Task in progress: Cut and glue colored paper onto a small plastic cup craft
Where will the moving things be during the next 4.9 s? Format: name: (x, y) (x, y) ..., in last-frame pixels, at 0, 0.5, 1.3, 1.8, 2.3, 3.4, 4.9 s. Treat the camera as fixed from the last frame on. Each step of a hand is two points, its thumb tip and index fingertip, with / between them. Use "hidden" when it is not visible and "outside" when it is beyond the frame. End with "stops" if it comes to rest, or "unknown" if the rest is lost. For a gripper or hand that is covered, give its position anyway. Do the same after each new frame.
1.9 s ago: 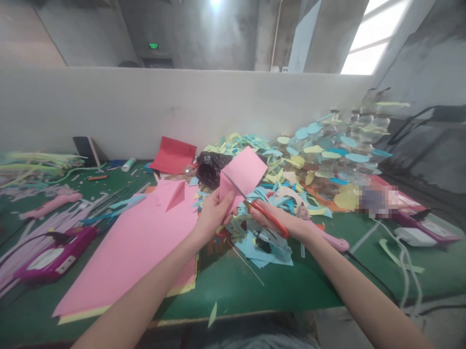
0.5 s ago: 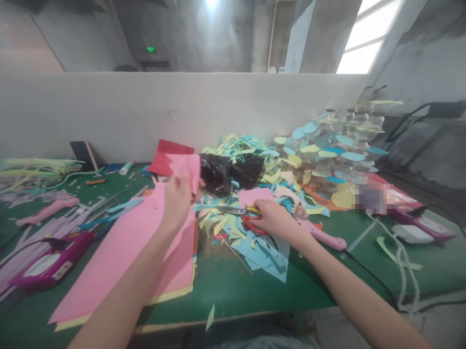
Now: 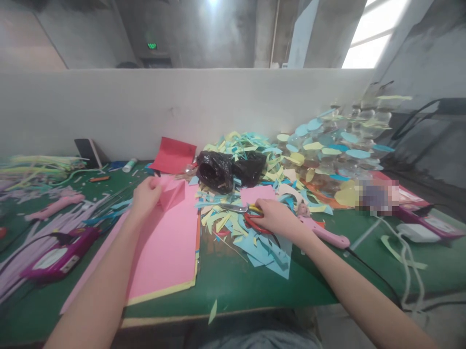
stack of creased pink paper squares: (173, 195) (178, 194) (176, 194) (172, 177) (229, 198) (240, 207) (234, 202)
left hand: (161, 187)/(161, 184) (174, 196)/(166, 180) (172, 196)/(157, 177) (165, 179)/(154, 164) (224, 195)/(217, 170) (236, 206)/(233, 191) (229, 197)/(230, 192)
right hand: (252, 216)/(259, 214) (251, 217)/(259, 215) (251, 217)/(259, 216) (250, 211)/(255, 211) (250, 189)/(239, 189) (243, 203)/(240, 197) (243, 202)/(239, 201)

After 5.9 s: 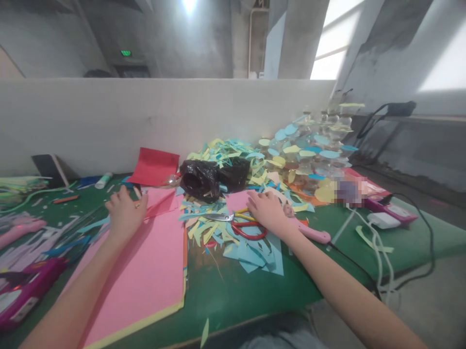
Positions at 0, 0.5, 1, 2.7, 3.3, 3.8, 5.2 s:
pink paper square: (242, 201) (242, 199) (236, 180) (219, 204) (215, 204) (215, 205) (220, 197)
left hand: (148, 194)/(128, 186) (142, 193)/(134, 186) (197, 192)/(194, 181) (226, 210)/(222, 207) (221, 207)/(216, 207) (221, 206)/(214, 210) (212, 201)/(212, 209)
right hand: (250, 202)/(250, 194) (253, 195)/(251, 187) (251, 185)/(250, 188) (231, 205)/(233, 198) (230, 208)/(231, 210) (231, 207)/(233, 213) (235, 202)/(237, 207)

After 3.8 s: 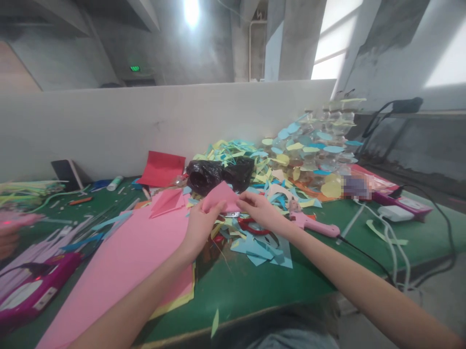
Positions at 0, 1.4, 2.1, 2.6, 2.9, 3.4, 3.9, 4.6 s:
pink paper square: (221, 199) (226, 192) (228, 192) (222, 187) (234, 192) (227, 188) (221, 185) (207, 184)
left hand: (227, 201)/(220, 206) (218, 196)/(218, 205) (227, 201)/(226, 207) (223, 196)/(223, 201) (232, 201)/(226, 200) (228, 197)/(219, 197) (217, 193)/(209, 191) (214, 192)/(214, 194)
right hand: (237, 201)/(239, 208) (240, 197)/(242, 202) (243, 193)/(241, 198) (230, 202)/(229, 198) (228, 206)/(229, 208) (236, 194)/(242, 202) (241, 185)/(246, 206) (239, 210)/(242, 208)

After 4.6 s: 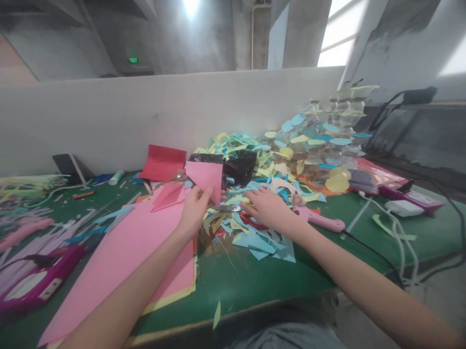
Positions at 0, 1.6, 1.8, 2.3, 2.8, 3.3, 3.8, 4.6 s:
red and yellow handled scissors: (242, 209) hidden (244, 200) stops
pink paper square: (208, 178) (194, 171) (195, 172) (195, 174) (205, 175) (204, 175) (205, 174) (210, 175)
left hand: (215, 186)/(216, 189) (201, 181)/(201, 191) (202, 181)/(203, 192) (202, 182)/(204, 192) (212, 184)/(212, 193) (212, 185)/(211, 192) (211, 185)/(209, 193) (218, 186)/(211, 196)

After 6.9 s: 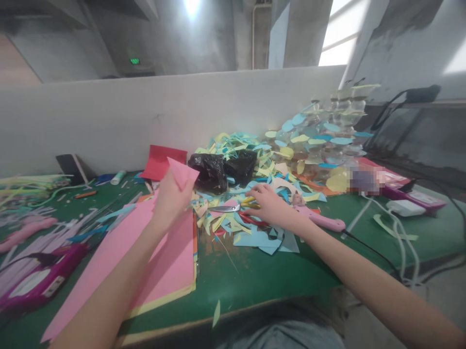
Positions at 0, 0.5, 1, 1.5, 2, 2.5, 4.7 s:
pink paper square: (183, 174) (142, 176) (151, 179) hidden hidden hidden hidden
stack of creased pink paper squares: (169, 195) (169, 195) (169, 195) (172, 193) (174, 194) (171, 193) (165, 183)
left hand: (192, 180)/(185, 175) (158, 184)/(134, 174) (147, 185)/(150, 188) (163, 195)/(164, 190) (167, 195)/(167, 182) (173, 196)/(167, 197) (170, 187)/(168, 184)

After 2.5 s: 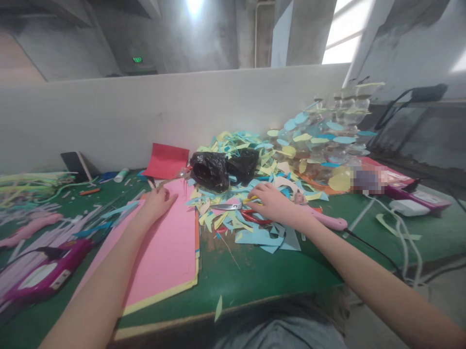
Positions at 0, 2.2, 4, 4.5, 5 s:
stack of creased pink paper squares: (173, 191) (168, 180) (235, 198) (235, 202) (235, 207)
left hand: (175, 194)/(169, 195) (173, 184)/(170, 181) (237, 205)/(241, 192) (240, 209)/(243, 198) unknown

